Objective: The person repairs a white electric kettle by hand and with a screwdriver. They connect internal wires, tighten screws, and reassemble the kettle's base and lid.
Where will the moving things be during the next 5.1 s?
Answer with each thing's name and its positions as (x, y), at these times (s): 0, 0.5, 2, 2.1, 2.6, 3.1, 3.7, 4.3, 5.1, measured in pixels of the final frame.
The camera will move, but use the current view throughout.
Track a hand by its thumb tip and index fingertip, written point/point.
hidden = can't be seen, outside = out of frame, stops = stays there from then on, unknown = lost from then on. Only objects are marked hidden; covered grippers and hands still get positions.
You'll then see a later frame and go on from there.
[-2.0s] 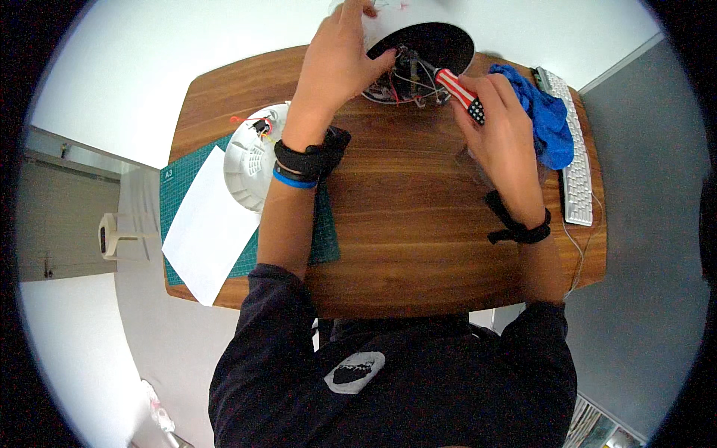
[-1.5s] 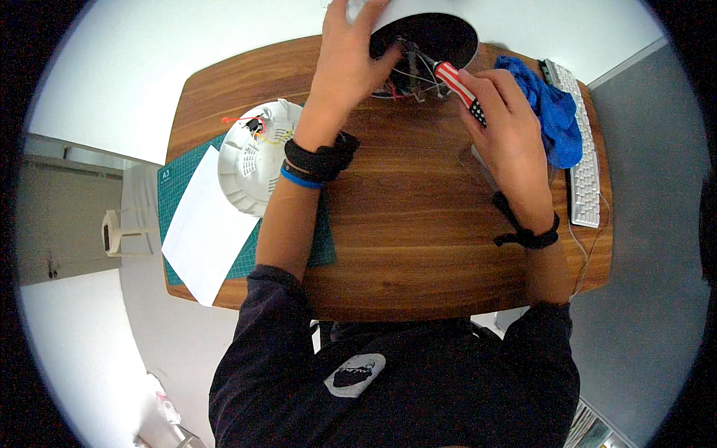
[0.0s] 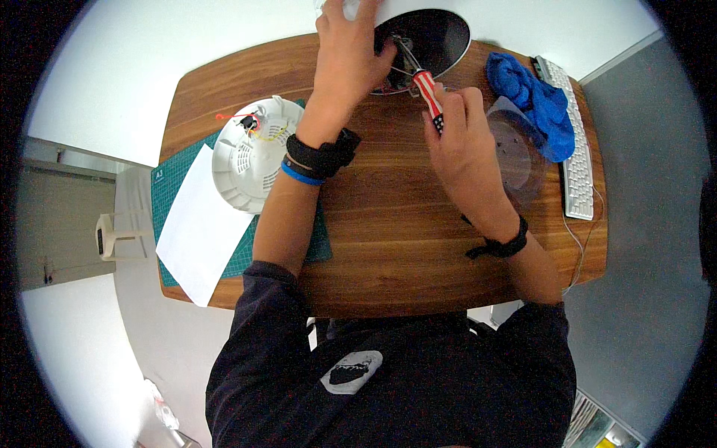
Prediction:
screwdriver with stars-and-stripes handle: (427, 90) (451, 84) (449, 80) (449, 80) (446, 82) (450, 84) (449, 88) (440, 85) (437, 79)
left hand: (387, 41)/outside (384, 41)/outside (383, 36)/outside (385, 37)/outside (382, 38)/outside (381, 36)/outside (380, 34)/outside (376, 36)/outside (368, 37)/outside
right hand: (429, 114)/(437, 91) (447, 100)/(457, 91) (449, 84)/(454, 92) (455, 83)/(453, 94) (442, 92)/(455, 89) (443, 91)/(465, 78) (444, 72)/(446, 105) (428, 81)/(433, 100) (427, 82)/(440, 82)

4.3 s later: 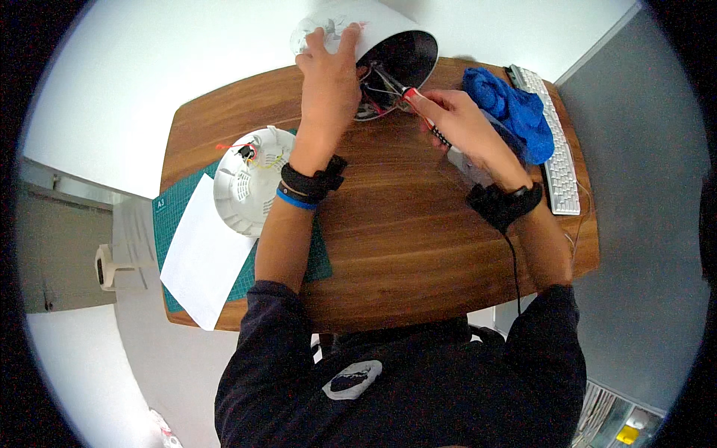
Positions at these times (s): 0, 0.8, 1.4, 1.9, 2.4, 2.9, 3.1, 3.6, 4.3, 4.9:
screwdriver with stars-and-stripes handle: (419, 105) (417, 100) (418, 102) (417, 98) (416, 102) (423, 101) (419, 104) (428, 112) (415, 155) (407, 163)
left hand: (358, 65)/(356, 25) (351, 66)/(353, 26) (351, 67)/(352, 25) (359, 68)/(356, 25) (356, 68)/(354, 25) (361, 70)/(355, 25) (362, 71)/(353, 27) (355, 67)/(346, 24) (356, 68)/(345, 27) (346, 67)/(334, 28)
right hand: (408, 103)/(415, 119) (408, 104)/(419, 103) (406, 104)/(421, 101) (408, 97)/(424, 102) (407, 106)/(424, 106) (413, 102)/(430, 103) (411, 106)/(427, 104) (418, 112)/(431, 106) (415, 158)/(418, 140) (378, 82)/(377, 72)

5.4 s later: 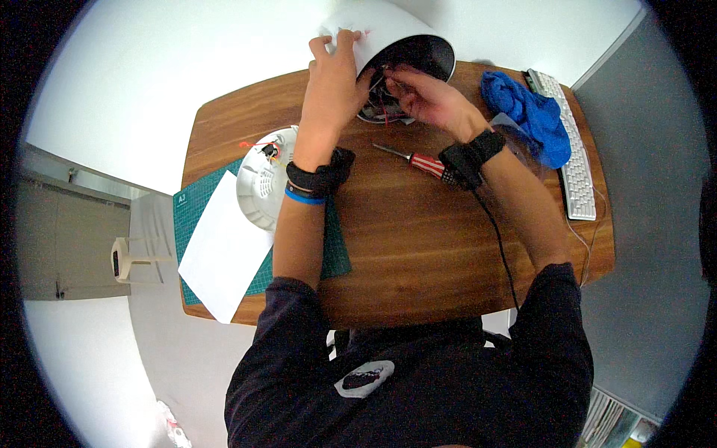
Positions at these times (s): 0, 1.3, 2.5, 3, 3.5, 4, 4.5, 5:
white kettle body with flower print: (387, 54) (408, 58) (402, 88) (404, 90) (417, 94) (424, 100) (423, 100) (418, 101)
white round kettle lid: hidden hidden (342, 81) (351, 77) (364, 79) (369, 86) (362, 89) (356, 88)
left hand: (369, 71)/(355, 34) (389, 82)/(361, 40) (360, 48)/(368, 35) (358, 62)/(357, 59) (338, 100)/(361, 64) (355, 106)/(358, 86) (343, 118)/(364, 82) (358, 65)/(358, 58)
right hand: (391, 73)/(384, 69) (409, 79)/(407, 80) (429, 130)/(422, 108) (445, 128)/(434, 109) (455, 132)/(440, 108) (454, 129)/(446, 90) (458, 135)/(449, 93) (449, 129)/(439, 94)

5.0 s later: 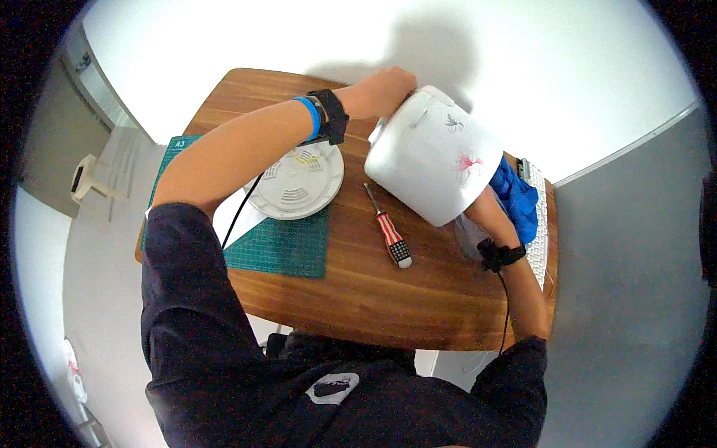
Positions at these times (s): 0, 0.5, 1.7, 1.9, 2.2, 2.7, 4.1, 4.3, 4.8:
white kettle body with flower print: (434, 156) (439, 160) (458, 164) (454, 161) (440, 153) (442, 149) (442, 159) (445, 163) (452, 168)
left hand: (403, 106)/(404, 100) (388, 102)/(386, 92) (447, 134)/(451, 149) (441, 171)/(444, 155) (427, 163)/(428, 150) (428, 161)/(431, 145) (402, 165)/(400, 137) (407, 166)/(405, 139) (407, 162)/(411, 144)
right hand: (448, 187)/(452, 156) (449, 194)/(454, 163) (462, 189)/(461, 167) (459, 189)/(456, 170) (454, 198)/(454, 179) (447, 187)/(445, 176) (454, 210)/(450, 188) (460, 211)/(452, 196) (476, 225)/(469, 207)

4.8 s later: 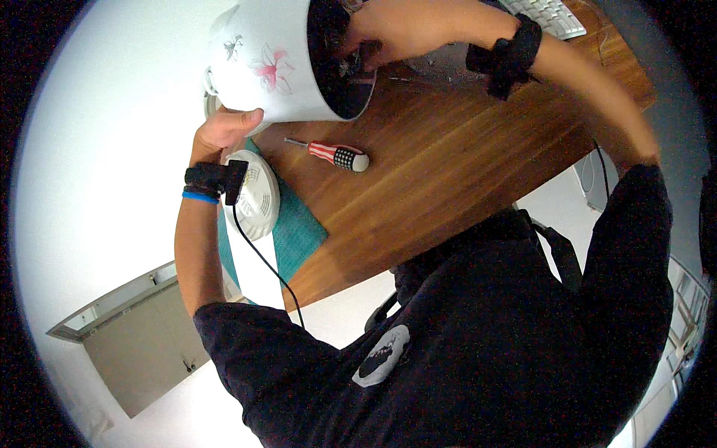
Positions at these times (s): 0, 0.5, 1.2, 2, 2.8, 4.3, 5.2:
white kettle body with flower print: (289, 59) (296, 49) (290, 64) (289, 91) (290, 94) (262, 92) (272, 96)
left hand: (259, 114)/(268, 83) (222, 95)/(265, 56) (245, 45)/(275, 30) (257, 72)/(276, 53) (269, 82)/(282, 58) (237, 102)/(232, 81) (226, 124)/(221, 107)
right hand: (372, 56)/(348, 53) (357, 22)/outside (355, 1)/outside (347, 20)/(287, 10) (325, 25)/(274, 5) (291, 43)/(283, 50) (336, 23)/(302, 19)

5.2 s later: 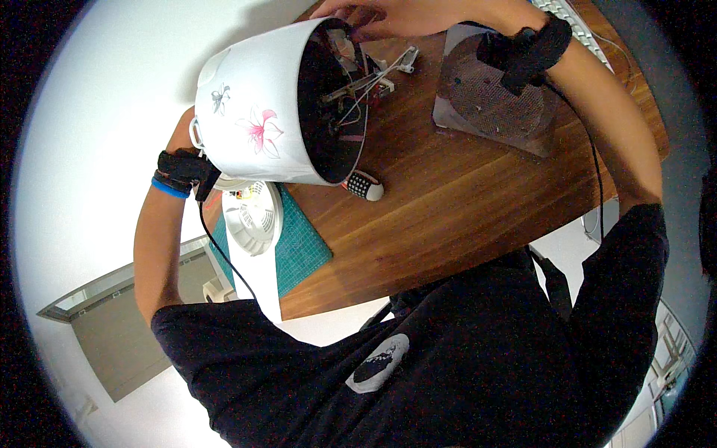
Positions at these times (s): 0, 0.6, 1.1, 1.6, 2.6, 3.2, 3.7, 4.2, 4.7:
white kettle body with flower print: (280, 105) (280, 100) (280, 104) (283, 102) (284, 108) (279, 110) (278, 112) (275, 111) (272, 121)
left hand: (229, 132)/(225, 113) (228, 114)/(228, 103) (230, 117)/(228, 108) (233, 116)/(228, 110) (235, 104)/(232, 88) (288, 67)/(277, 26) (281, 77)/(269, 38) (294, 85)/(269, 38) (288, 126)/(263, 61)
right hand: (359, 33)/(321, 25) (387, 38)/(372, 30) (397, 66)/(377, 54) (391, 54)/(379, 46) (382, 63)/(386, 55) (361, 38)/(365, 32) (358, 40)/(365, 29) (348, 41)/(358, 29) (357, 67)/(349, 55)

